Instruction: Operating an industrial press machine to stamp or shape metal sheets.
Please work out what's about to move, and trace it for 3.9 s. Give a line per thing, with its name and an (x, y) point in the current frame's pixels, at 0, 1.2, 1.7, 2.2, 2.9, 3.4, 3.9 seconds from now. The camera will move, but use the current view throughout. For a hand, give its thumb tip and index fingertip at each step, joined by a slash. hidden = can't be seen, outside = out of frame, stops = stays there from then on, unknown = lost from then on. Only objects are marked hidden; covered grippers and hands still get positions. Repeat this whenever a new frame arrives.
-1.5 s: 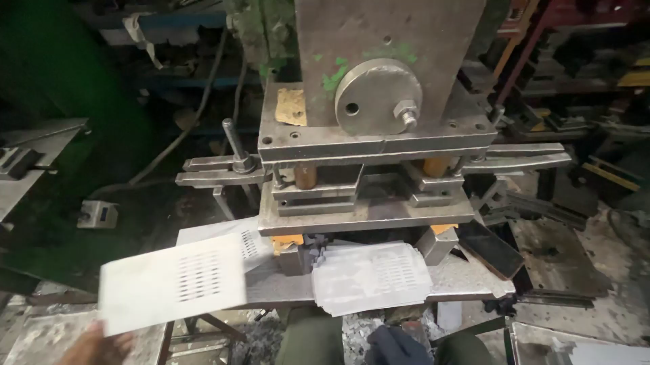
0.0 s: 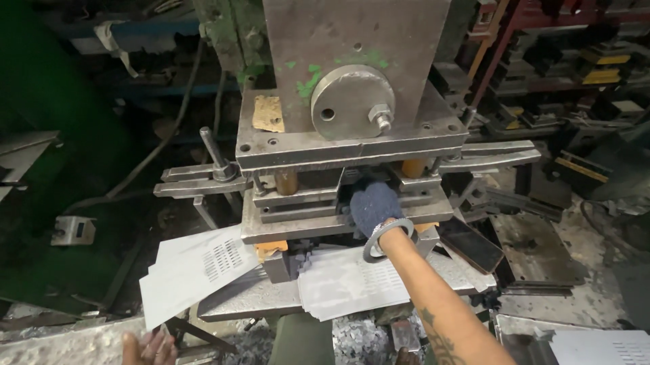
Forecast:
slotted metal sheet: (361, 178) (355, 272) (349, 274) (349, 274) (349, 274) (349, 274) hidden
slotted metal sheet: (199, 274) (188, 290) (349, 196) (353, 177) (356, 179) (360, 219) (365, 270)
slotted metal sheet: hidden (201, 260) (201, 260) (201, 260) (201, 260) (201, 272) (193, 282)
left hand: (134, 345)/(154, 341) (135, 330)/(146, 320) (283, 229)/(298, 224) (215, 340)/(229, 331) (139, 308)/(151, 317) (150, 321)/(160, 318) (139, 331)/(151, 326)
right hand: (360, 199)/(365, 206) (387, 290)/(378, 308) (360, 208)/(350, 215) (363, 193)/(368, 202) (363, 200)/(368, 203) (365, 185)/(358, 178) (394, 287)/(384, 301)

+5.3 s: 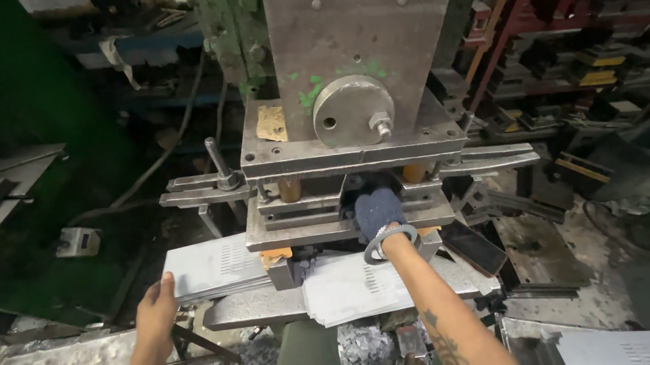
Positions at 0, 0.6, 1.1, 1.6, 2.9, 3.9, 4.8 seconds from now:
slotted metal sheet: (361, 187) (364, 191) (356, 197) (371, 281) (359, 287) (359, 287) hidden
slotted metal sheet: (215, 264) (215, 264) (191, 300) (277, 278) (362, 187) (361, 189) (350, 286)
slotted metal sheet: hidden hidden (207, 269) (207, 269) (207, 269) (207, 269) (362, 203)
left hand: (166, 276)/(163, 284) (152, 291)/(159, 294) (159, 335)/(169, 324) (201, 314)/(214, 310) (158, 294)/(161, 296) (151, 301)/(157, 304) (304, 231)/(319, 230)
right hand: (367, 206)/(371, 208) (371, 200)/(371, 204) (373, 203)/(371, 211) (394, 300)/(388, 320) (367, 202)/(369, 207) (369, 190)/(364, 191) (370, 225)/(359, 229)

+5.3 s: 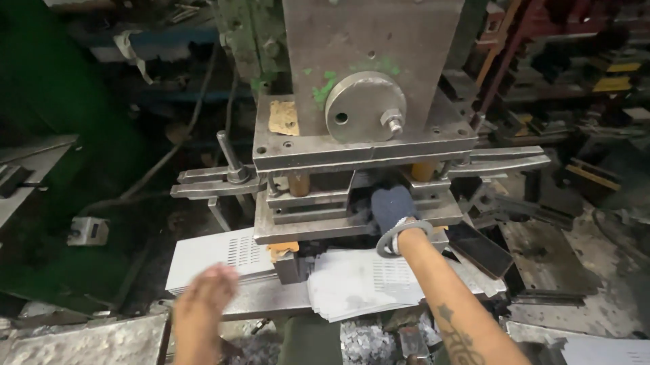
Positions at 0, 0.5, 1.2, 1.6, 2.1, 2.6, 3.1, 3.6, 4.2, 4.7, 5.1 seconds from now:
slotted metal sheet: (366, 184) (371, 183) (370, 206) (369, 223) (362, 281) (362, 281) (362, 281) (362, 281) (362, 281) hidden hidden
slotted metal sheet: (221, 258) (221, 258) (221, 258) (193, 279) (319, 262) (369, 181) (374, 184) (370, 182) (370, 227) (370, 272) (363, 281)
slotted metal sheet: hidden hidden hidden (225, 252) (225, 252) (225, 252) (225, 252) (225, 252) (208, 268) (247, 275) (372, 215)
left hand: (214, 273)/(220, 266) (176, 273)/(176, 274) (169, 271)/(175, 279) (128, 308)/(136, 308) (233, 270)/(247, 270) (295, 241)/(311, 238) (168, 268)/(173, 266) (167, 271)/(172, 278) (139, 295)/(146, 300) (169, 310)/(180, 303) (300, 234)/(313, 234)
right hand: (382, 203)/(383, 205) (379, 200)/(381, 209) (380, 193)/(369, 190) (392, 241)/(382, 256) (392, 296)/(383, 317) (368, 201)/(367, 211) (376, 205)/(379, 208) (375, 208)/(378, 209) (381, 185)/(374, 180) (393, 293)/(382, 304) (376, 235)/(362, 244)

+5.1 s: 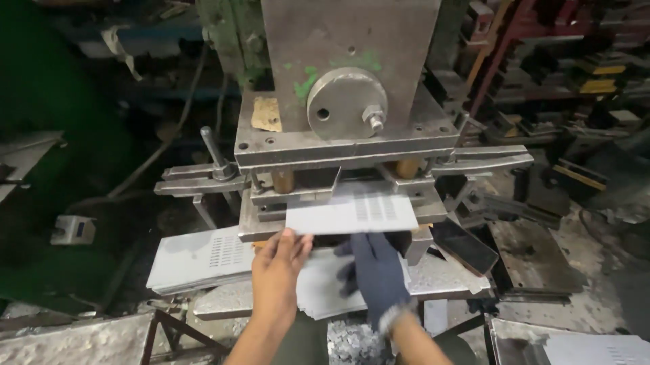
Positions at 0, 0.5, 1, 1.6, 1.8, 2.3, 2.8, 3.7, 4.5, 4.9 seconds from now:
slotted metal sheet: (350, 213) (348, 177) (361, 182) (353, 180) (353, 181) (352, 181) (349, 203) (337, 276) stops
slotted metal sheet: (202, 257) (202, 257) (202, 257) (202, 257) (202, 257) (202, 257) (199, 264) (334, 225) (357, 178) (355, 180)
left hand: (284, 234)/(297, 234) (230, 267)/(242, 261) (149, 268)/(148, 264) (153, 281)/(152, 281) (153, 281)/(154, 281) (142, 286)/(146, 283) (147, 300)/(154, 308) (264, 250)/(278, 248) (197, 318)/(209, 314) (136, 311)/(158, 312)
right hand: (359, 234)/(346, 243) (349, 191)/(343, 206) (371, 202)/(375, 207) (365, 200)/(368, 206) (365, 196)/(369, 204) (363, 202)/(366, 206) (364, 192)/(361, 185) (352, 273)/(347, 279) (362, 200)/(366, 204) (358, 196)/(363, 203)

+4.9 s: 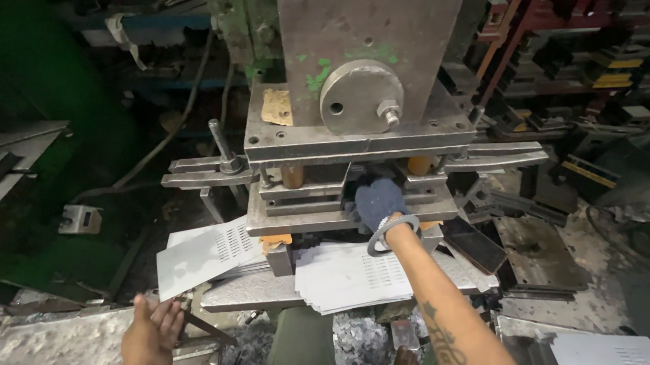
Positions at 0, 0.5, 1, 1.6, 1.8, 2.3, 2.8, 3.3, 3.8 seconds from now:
slotted metal sheet: (362, 174) (362, 182) (349, 212) (350, 276) (350, 276) (350, 276) (350, 276) (350, 276) hidden
slotted metal sheet: (208, 259) (207, 257) (190, 269) (354, 222) (364, 179) (364, 172) (361, 178) (352, 195) (355, 272)
slotted metal sheet: hidden hidden (212, 246) (212, 246) (212, 246) (212, 246) (212, 246) (198, 251) (212, 256)
left hand: (140, 301)/(161, 302) (157, 292)/(168, 292) (135, 309)/(145, 306) (283, 240)/(294, 240) (296, 219)/(311, 219) (178, 256)/(183, 251) (161, 267)/(163, 272) (142, 269)/(148, 281) (141, 286)/(157, 288)
right hand: (363, 190)/(368, 197) (366, 189)/(363, 202) (374, 226)/(362, 232) (362, 268)/(358, 274) (358, 201)/(359, 206) (370, 189)/(369, 197) (368, 196)/(372, 198) (372, 199)/(360, 208) (385, 290)/(377, 301)

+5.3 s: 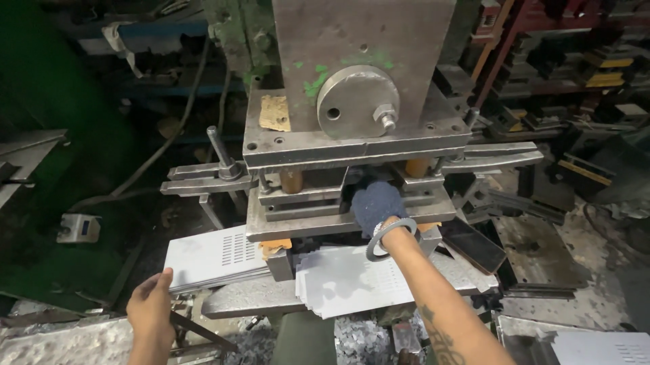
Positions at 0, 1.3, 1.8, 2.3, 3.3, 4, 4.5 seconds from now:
slotted metal sheet: (361, 178) (364, 276) (349, 280) (349, 280) (349, 280) hidden hidden
slotted metal sheet: (215, 255) (251, 267) (359, 192) (362, 176) (356, 188) (361, 272) (358, 289)
slotted metal sheet: hidden (197, 261) (197, 261) (197, 261) (197, 261) (191, 278) (312, 247)
left hand: (163, 274)/(156, 277) (169, 282)/(186, 282) (298, 218)/(312, 222) (232, 295)/(244, 292) (153, 274)/(157, 282) (128, 301)/(139, 309) (235, 269)/(251, 271)
right hand: (364, 201)/(369, 206) (384, 294)/(373, 295) (361, 215)/(356, 218) (367, 190)/(372, 196) (367, 200)/(367, 197) (384, 294)/(373, 297) (352, 305)/(345, 304)

